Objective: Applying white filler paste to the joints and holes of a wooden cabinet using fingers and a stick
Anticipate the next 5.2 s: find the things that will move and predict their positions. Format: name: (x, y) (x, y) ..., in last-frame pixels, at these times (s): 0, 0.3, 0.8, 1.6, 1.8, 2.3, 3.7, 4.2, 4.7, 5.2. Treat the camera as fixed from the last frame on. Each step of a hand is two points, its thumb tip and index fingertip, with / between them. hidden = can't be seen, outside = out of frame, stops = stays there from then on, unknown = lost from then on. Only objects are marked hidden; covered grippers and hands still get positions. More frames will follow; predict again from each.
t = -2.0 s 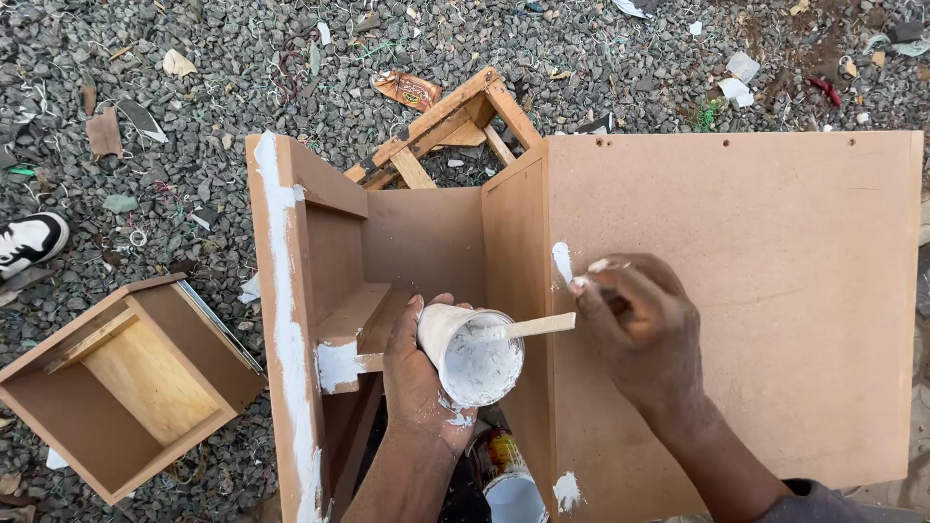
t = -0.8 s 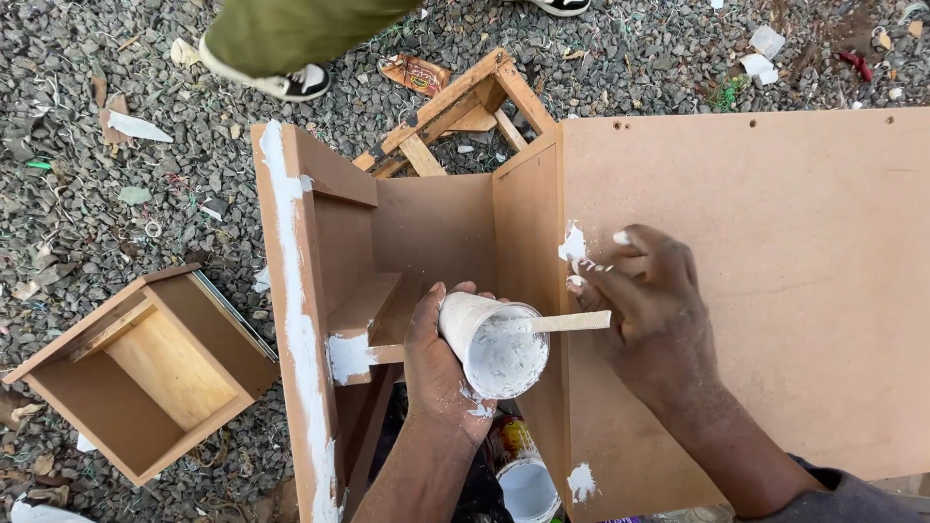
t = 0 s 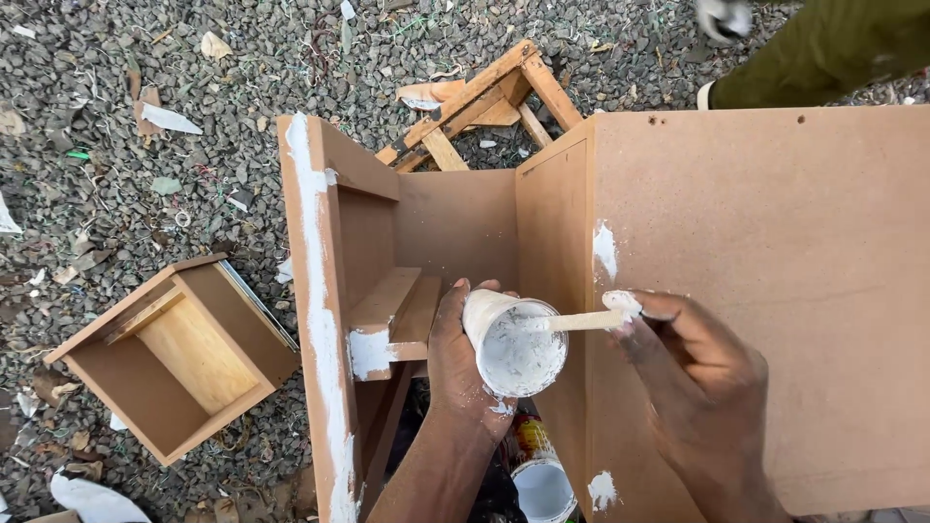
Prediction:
white cup of filler paste: (514, 343) (517, 338) (519, 342) (517, 404) (497, 413) (342, 495) (93, 456) (177, 399) (198, 304) (224, 154)
flat wooden stirring stick: (578, 321) (585, 317) (527, 402) (546, 486) (522, 501) hidden (37, 517) (125, 464) (135, 376) (156, 206)
small white wad of filler: (620, 305) (578, 358) (542, 382) (509, 443) (501, 456) (485, 486) (129, 462) (157, 412) (186, 308) (304, 138)
left hand: (461, 282)/(492, 286) (463, 275)/(492, 283) (475, 273)/(496, 284) (470, 336)/(486, 354) (449, 349)/(469, 366) (264, 394)/(336, 380) (95, 370)/(135, 383) (175, 312)/(208, 328) (189, 203)/(233, 228) (225, 82)/(264, 115)
right hand: (623, 325)/(624, 299) (575, 369)/(576, 358) (541, 393)/(542, 370) (548, 428)/(548, 405) (526, 445)/(528, 411) (480, 486)/(486, 404) (85, 507)/(151, 458) (139, 432)/(176, 402) (167, 337)/(219, 289) (282, 147)/(299, 160)

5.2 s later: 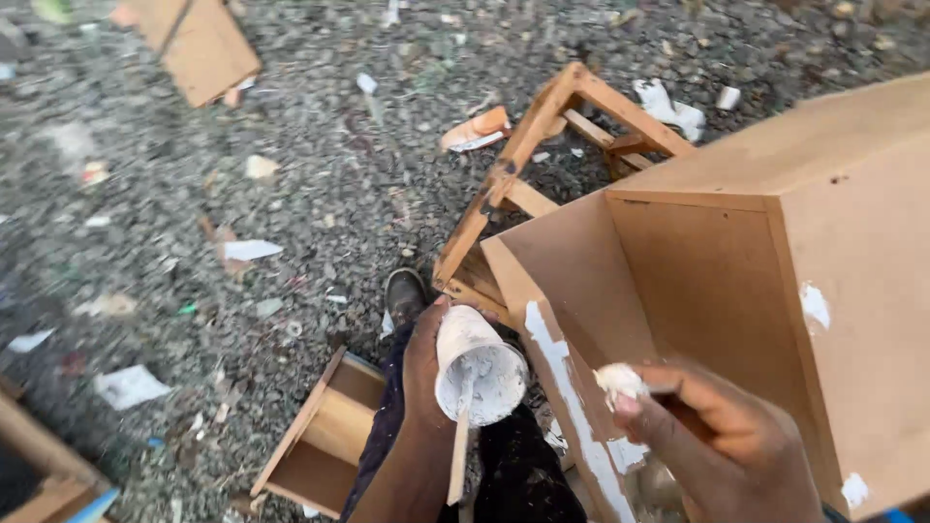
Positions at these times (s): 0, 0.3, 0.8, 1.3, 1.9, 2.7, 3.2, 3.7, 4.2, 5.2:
white cup of filler paste: (477, 368) (420, 310) (423, 280) (450, 275) (452, 265) (448, 266) (442, 257) (446, 260) (438, 249) (434, 253)
flat wooden stirring stick: (461, 443) (376, 384) (394, 342) (429, 332) (448, 307) (444, 304) (442, 290) (446, 290) (439, 280) (437, 281)
small white wad of filler: (619, 382) (518, 231) (491, 256) (494, 268) (498, 277) (496, 294) (486, 242) (480, 257) (476, 272) (476, 248)
left hand: (442, 300)/(488, 318) (407, 235)/(438, 249) (403, 216)/(435, 230) (420, 219)/(450, 229) (415, 228)/(439, 234) (409, 234)/(434, 235) (408, 231)/(426, 231) (410, 233)/(422, 234) (397, 223)/(418, 223) (400, 232)/(417, 231)
right hand: (623, 409)/(618, 399) (524, 240)/(521, 243) (493, 251)/(512, 262) (494, 272)/(500, 285) (496, 278)/(519, 295) (491, 289)/(502, 309) (486, 245)/(490, 252) (495, 246)/(490, 269) (492, 270)/(487, 291) (487, 239)/(480, 257)

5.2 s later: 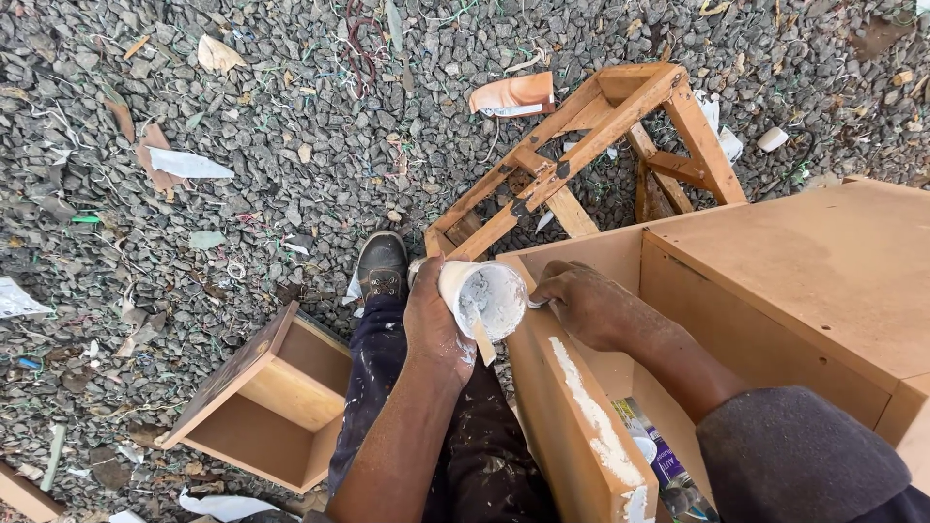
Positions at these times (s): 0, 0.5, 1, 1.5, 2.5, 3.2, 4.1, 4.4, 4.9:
white cup of filler paste: (482, 298) (479, 288) (504, 284) (520, 294) (494, 249) (495, 241) (482, 241) (477, 245) (467, 243)
flat wooden stirring stick: (481, 336) (477, 326) (532, 353) (560, 355) (504, 266) (512, 254) (492, 247) (489, 251) (481, 247)
small white wad of filler: (535, 302) (560, 364) hidden hidden (520, 243) (530, 229) (534, 226) (523, 253) (512, 270)
left hand: (444, 260)/(464, 261) (432, 245)/(459, 251) (475, 239)/(500, 246) (492, 252)/(513, 259) (455, 226)/(471, 229) (453, 216)/(470, 221) (439, 224)/(456, 228) (438, 227)/(449, 233) (429, 226)/(443, 229)
right hand: (553, 299)/(535, 313) (595, 352)/(557, 373) (527, 306)/(532, 311) (539, 315)/(540, 317) (527, 255)/(520, 259) (523, 242)/(517, 240) (540, 236)/(530, 234) (530, 255)/(521, 261) (513, 266)/(519, 276)

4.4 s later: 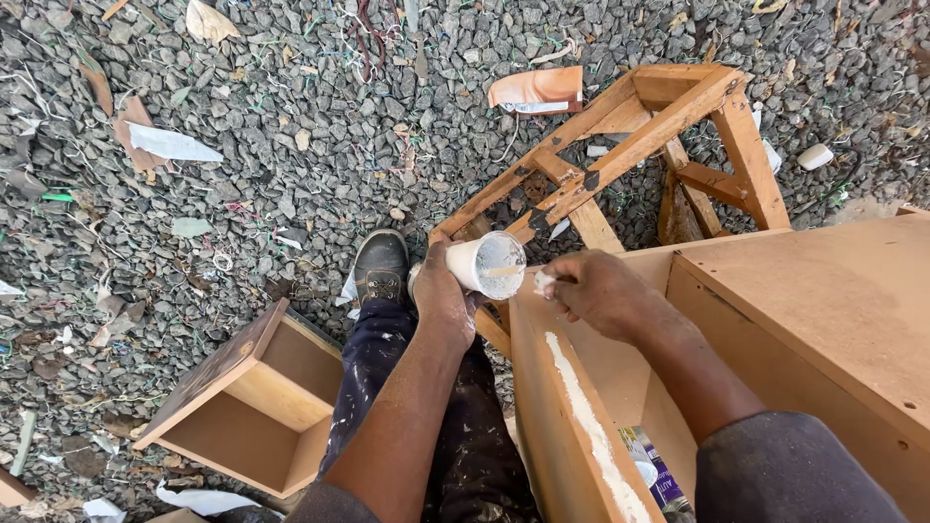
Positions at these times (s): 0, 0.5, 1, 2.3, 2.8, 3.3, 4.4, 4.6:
white cup of filler paste: (488, 264) (477, 262) (474, 256) (475, 280) (473, 271) (481, 285) (450, 279) (462, 283)
flat wooden stirring stick: (501, 272) (493, 268) (490, 262) (493, 285) (492, 275) (500, 289) (466, 282) (479, 287)
small white wad of filler: (543, 283) (528, 298) (550, 360) hidden (523, 306) (538, 260) (541, 270) (541, 272)
left hand: (445, 242)/(457, 248) (434, 241)/(450, 244) (424, 232)/(441, 237) (427, 256)/(446, 260) (426, 248)/(444, 251) (438, 258)/(456, 264) (406, 255)/(425, 260) (418, 258)/(435, 263)
right hand: (552, 287)/(539, 292) (530, 295)/(534, 305) (555, 356)/(574, 376) (521, 272)/(522, 280) (527, 293)/(537, 316) (535, 274)/(536, 270) (541, 282)/(535, 280) (545, 271)/(542, 271)

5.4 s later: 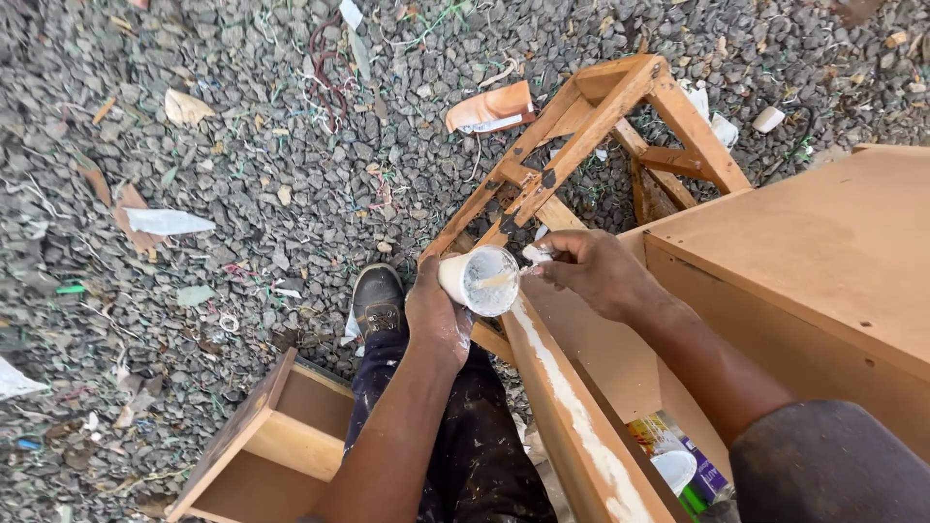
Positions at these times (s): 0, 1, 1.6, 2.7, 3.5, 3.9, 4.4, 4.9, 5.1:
white cup of filler paste: (481, 279) (582, 382) (606, 471) outside outside outside outside outside outside
flat wooden stirring stick: (497, 280) (566, 395) (569, 506) outside outside outside outside outside outside
small white wad of filler: (535, 254) (751, 499) outside outside outside hidden hidden hidden hidden
left hand: (435, 258)/(454, 260) (553, 296)/(591, 315) (597, 374)/(642, 402) outside outside outside outside outside outside
right hand: (540, 271)/(531, 265) outside/(737, 499) outside outside outside unknown

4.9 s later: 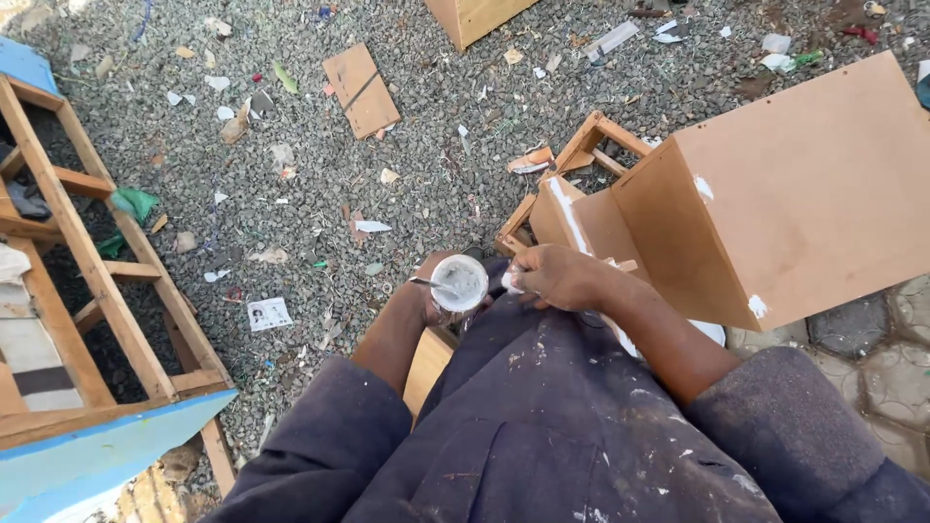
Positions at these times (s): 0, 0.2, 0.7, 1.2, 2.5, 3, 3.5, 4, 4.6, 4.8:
white cup of filler paste: (458, 283) (456, 279) (537, 242) (555, 241) (619, 467) (613, 479) (627, 476) (727, 461) (677, 346) (660, 317)
flat wooden stirring stick: (429, 283) (427, 286) (524, 233) hidden hidden (603, 474) (606, 463) (747, 422) (650, 348) (633, 320)
small white wad of filler: (511, 280) (516, 268) (595, 251) (606, 250) outside outside outside outside (769, 383) (767, 356)
left hand: (459, 265)/(475, 275) (461, 262)/(469, 265) (537, 219)/(547, 233) (573, 220)/(574, 233) (620, 445)/(628, 452) (607, 458)/(612, 467) (629, 449)/(648, 473) (710, 439)/(720, 454) (682, 301)/(674, 330) (660, 283)/(666, 291)
right hand: (513, 283)/(508, 289) (522, 273)/(513, 271) (588, 264)/(586, 264) (587, 250)/(596, 255) outside outside outside outside (762, 395)/(756, 383) (757, 362)/(750, 361)

